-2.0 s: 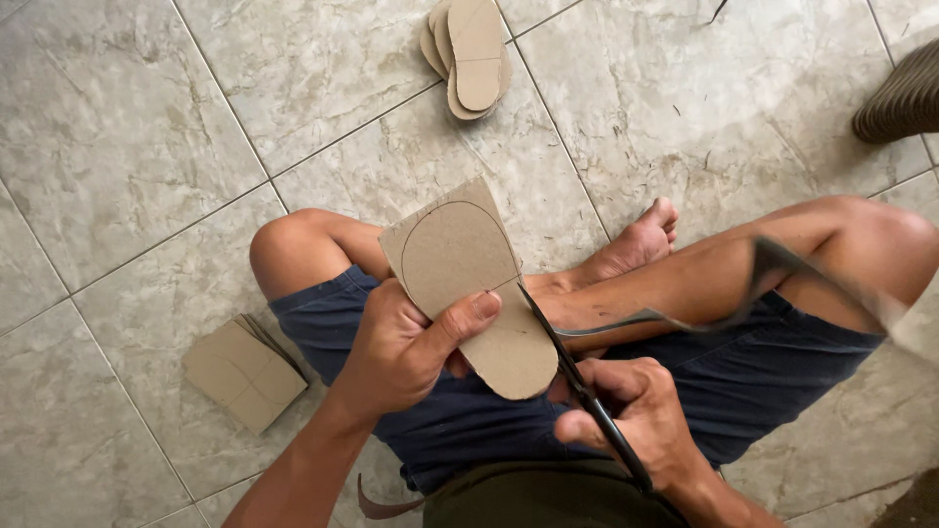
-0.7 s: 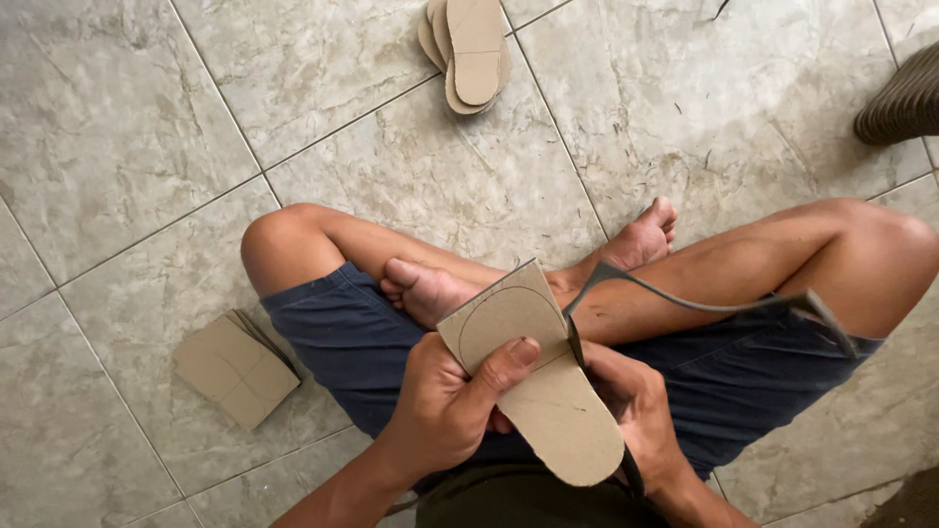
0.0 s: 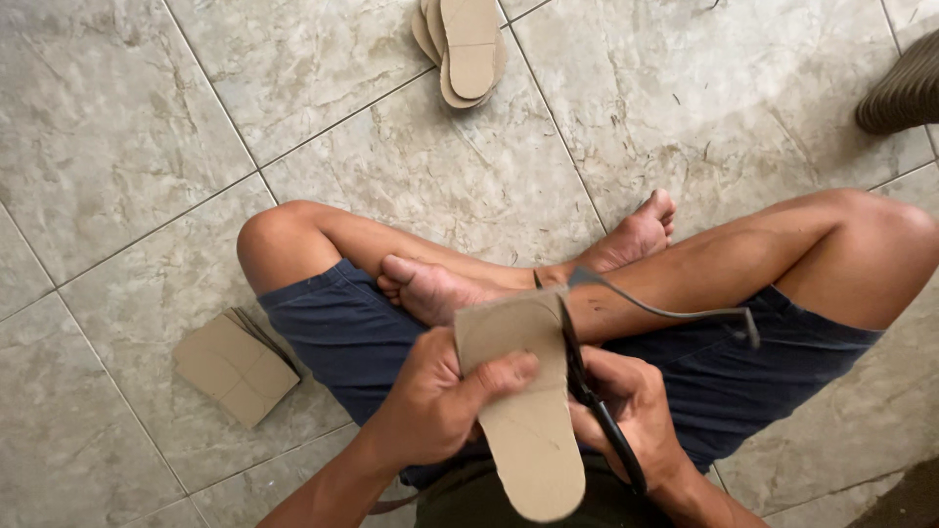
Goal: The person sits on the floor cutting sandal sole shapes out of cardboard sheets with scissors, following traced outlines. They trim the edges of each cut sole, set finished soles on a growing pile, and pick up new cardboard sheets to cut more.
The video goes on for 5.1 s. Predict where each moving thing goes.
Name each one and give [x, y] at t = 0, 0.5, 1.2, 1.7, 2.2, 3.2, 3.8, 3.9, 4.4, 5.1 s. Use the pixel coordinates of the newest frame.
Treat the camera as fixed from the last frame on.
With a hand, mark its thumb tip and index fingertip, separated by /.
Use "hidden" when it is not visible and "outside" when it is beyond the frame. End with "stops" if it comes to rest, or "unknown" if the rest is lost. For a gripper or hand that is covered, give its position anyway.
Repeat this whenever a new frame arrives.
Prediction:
black scissors: [584, 389] [582, 382] [582, 364] [587, 365] [589, 367] [578, 378] [580, 378] [578, 377] [587, 397] [619, 334]
cardboard sole with dark backing: [524, 403] [509, 411] [472, 346] [470, 345] [462, 332] [445, 333] [447, 323] [444, 322] [441, 320] [530, 321]
thin dark offcut strip: [653, 309] [582, 266] [522, 242] [524, 236] [501, 238] [553, 229] [540, 221] [559, 219] [539, 223] [534, 185]
left hand: [523, 363]/[540, 374] [516, 376]/[540, 383] [532, 331]/[527, 291] [517, 331]/[529, 299] [510, 327]/[521, 320] [495, 344]/[498, 344] [497, 354]/[491, 350] [490, 352]/[484, 352] [473, 358]/[499, 357] [511, 322]/[528, 309]
right hand: [554, 403]/[557, 392] [558, 413]/[551, 381] [554, 396]/[554, 377] [586, 404]/[552, 351] [594, 408]/[556, 364] [587, 430]/[557, 390] [594, 439]/[567, 400] [589, 444]/[567, 402] [580, 456]/[594, 422] [582, 355]/[580, 360]

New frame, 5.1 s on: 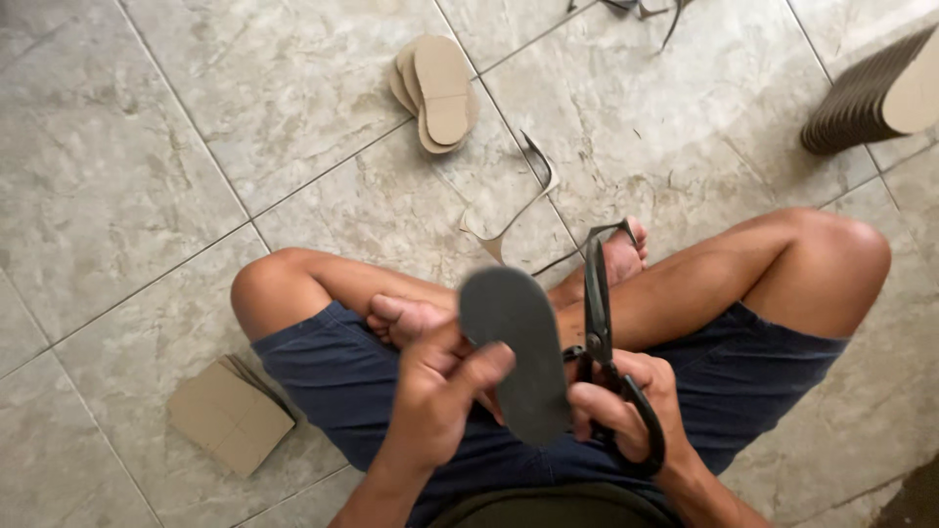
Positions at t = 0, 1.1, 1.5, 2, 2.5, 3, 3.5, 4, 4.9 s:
black scissors: [602, 359] [628, 327] [555, 134] [632, 229] [675, 222] [580, 252] [547, 254] [473, 307] [478, 288]
cardboard sole with dark backing: [516, 352] [556, 349] [490, 68] [444, 72] stops
traced cardboard sole blank with grey backing: [227, 417] [227, 417] [227, 417] [227, 417] [227, 417] [227, 417] [227, 417] [198, 418] [168, 374]
left hand: [495, 355]/[511, 341] [521, 369]/[549, 341] [504, 324]/[504, 301] [523, 275]/[504, 239] [720, 6]/outside [485, 320]/[483, 292] [428, 316]/[434, 291] [265, 380]/[196, 385] [79, 461]/[136, 354]
right hand: [568, 383]/[567, 388] [595, 356]/[605, 371] [520, 132]/[524, 145] [603, 234]/[599, 241] [641, 227]/[622, 230] [547, 273]/[574, 233] [546, 288]/[532, 272] [468, 330]/[467, 329] [472, 302]/[464, 315]

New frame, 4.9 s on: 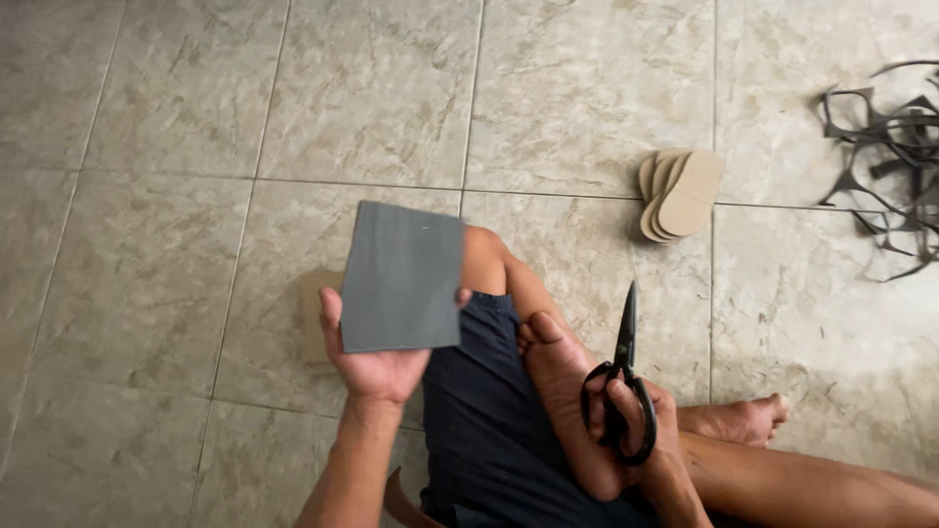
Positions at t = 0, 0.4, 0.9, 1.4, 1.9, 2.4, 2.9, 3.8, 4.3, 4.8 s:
black scissors: [622, 374] [667, 417] [710, 425] [706, 457] [680, 471] [669, 472] [657, 481] [663, 499] [683, 499] [678, 503]
traced cardboard sole blank with grey backing: [403, 279] [588, 332] [630, 405] [645, 317] [665, 324] [673, 332] [666, 347] [642, 391] [658, 427] [665, 447]
traced cardboard half sheet with trailing strip: hidden hidden hidden hidden hidden hidden hidden [728, 381] [748, 394] [752, 406]
left hand: [321, 296]/[394, 251] [484, 315]/[598, 315] [622, 396]/[596, 326] [624, 359]/[626, 363] [652, 389]/[652, 410] [655, 397]/[643, 425] [644, 383]/[638, 401] [648, 415]/[640, 451] [667, 420]/[649, 458] [662, 395]/[646, 419]
right hand: [612, 382]/[591, 386] [644, 436]/[627, 410] [665, 441]/[661, 429] [697, 483]/[663, 482] [687, 503]/[632, 436] [661, 511]/[639, 465] [628, 515]/[640, 508] [629, 506]/[640, 497] [650, 506]/[660, 473] [650, 510]/[652, 492]

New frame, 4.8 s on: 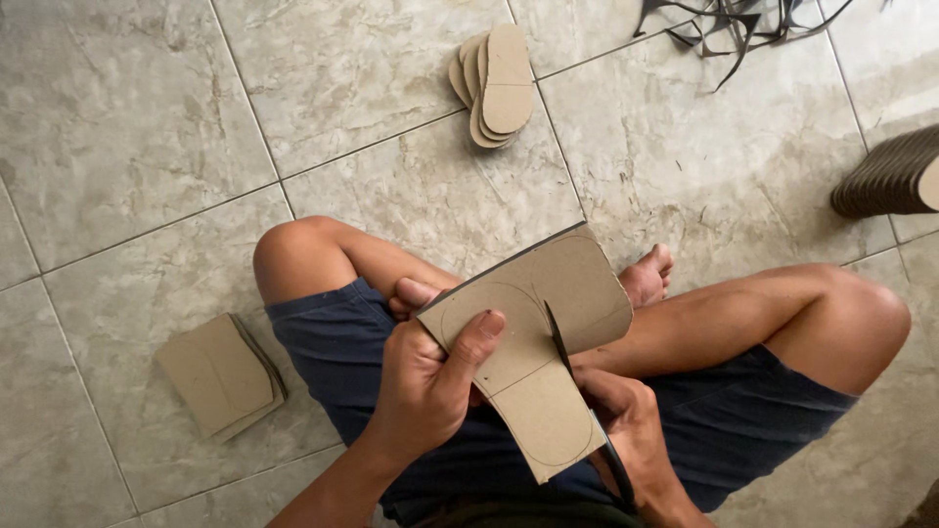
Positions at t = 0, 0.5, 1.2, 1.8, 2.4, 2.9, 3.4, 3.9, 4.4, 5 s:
traced cardboard sole blank with grey backing: [516, 370] [518, 392] [506, 417] [494, 429] [487, 370] [479, 375] [453, 352] [457, 358] [453, 354] [457, 326]
traced cardboard half sheet with trailing strip: [584, 287] [595, 317] [597, 344] [598, 359] [605, 338] [501, 283] [512, 269] [511, 285] [522, 289] [522, 286]
left hand: [496, 319]/[501, 345] [500, 334]/[499, 362] [513, 359]/[510, 372] [514, 371]/[516, 387] [573, 385]/[542, 329] [525, 371]/[535, 338] [499, 338]/[496, 312] [508, 350]/[501, 321] [511, 352]/[517, 346] [518, 354]/[520, 337]
right hand: [554, 414]/[558, 393] [554, 419]/[561, 406] [554, 432]/[567, 420] [559, 443]/[570, 420] [570, 439]/[566, 402] [589, 430]/[560, 375] [557, 434]/[547, 395] [571, 437]/[565, 427] [574, 445]/[556, 416] [592, 461]/[555, 418]

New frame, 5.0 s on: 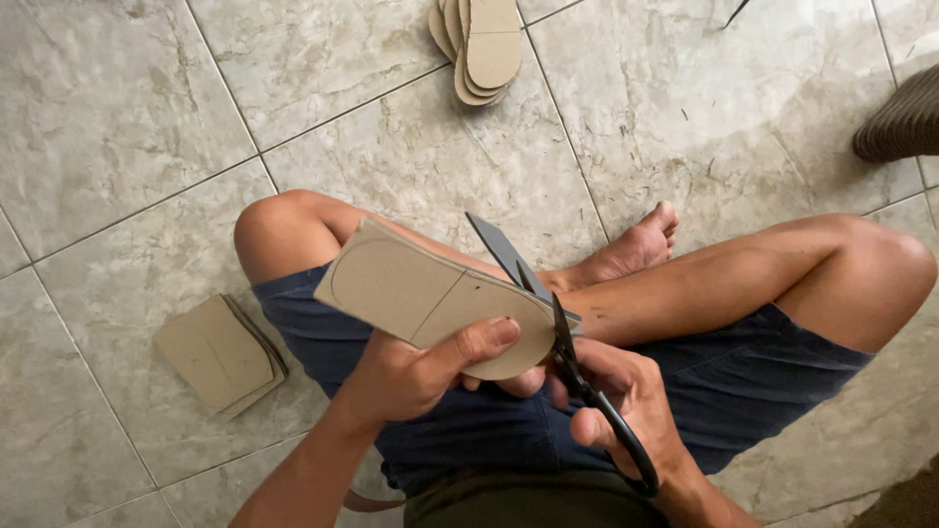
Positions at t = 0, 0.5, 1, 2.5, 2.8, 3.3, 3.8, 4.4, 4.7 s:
black scissors: [572, 375] [575, 382] [582, 387] [603, 396] [600, 389] [590, 388] [584, 390] [586, 391] [594, 367]
traced cardboard sole blank with grey backing: [437, 298] [457, 287] [482, 297] [535, 362] [546, 373] [540, 398] [521, 415] [495, 417] [477, 349]
traced cardboard half sheet with trailing strip: [502, 251] [534, 241] [544, 242] [584, 273] [578, 267] [555, 253] stops
left hand: [503, 324]/[507, 306] [470, 296]/[485, 311] [499, 311]/[502, 319] [520, 325]/[529, 309] [529, 334]/[546, 323] [527, 346]/[546, 344] [524, 365]/[542, 369] [517, 371]/[536, 380] [546, 311]/[552, 283]
right hand: [585, 431]/[551, 386] [585, 431]/[549, 372] [602, 438]/[557, 371] [561, 415]/[570, 392] [555, 411]/[568, 393] [555, 400]/[566, 394] [555, 415]/[562, 396] [565, 427]/[570, 406] [571, 403]/[567, 377]

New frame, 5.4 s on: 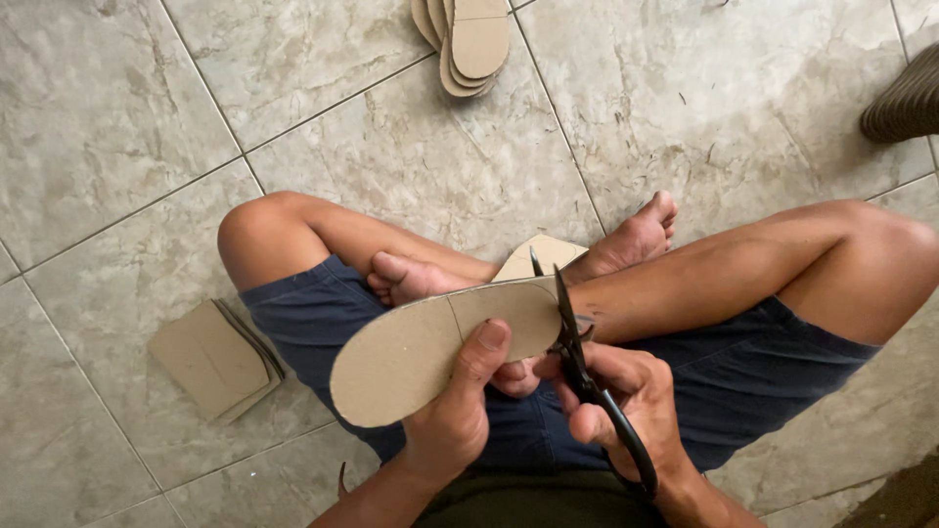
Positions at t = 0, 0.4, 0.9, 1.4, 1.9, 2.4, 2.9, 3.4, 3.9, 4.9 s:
black scissors: [578, 374] [580, 385] [576, 383] [572, 381] [580, 393] [643, 348] [625, 325] [636, 288] [628, 285] [645, 335]
traced cardboard sole blank with grey backing: [446, 346] [442, 345] [432, 326] [429, 312] [436, 308] [550, 340] [539, 294] [495, 91] [476, 14] [476, 14]
traced cardboard half sheet with trailing strip: [537, 258] [537, 258] [537, 258] [537, 258] [537, 258] [537, 258] [537, 258] [537, 258] [537, 258] [536, 345]
left hand: [489, 330]/[503, 315] [496, 333]/[506, 334] [489, 338]/[485, 344] [483, 341]/[483, 330] [478, 339]/[488, 296] [531, 321]/[506, 265] [525, 318]/[538, 298] [476, 110]/[492, 65] [536, 195]/[521, 169] [525, 295]/[530, 269]
right hand: [568, 422]/[542, 364] [579, 427]/[549, 365] [578, 442]/[551, 383] [592, 446]/[551, 396] [557, 436]/[575, 407] [581, 385]/[578, 357] [588, 347]/[577, 336] [615, 299]/[588, 310] [614, 290]/[581, 302] [603, 369]/[603, 368]

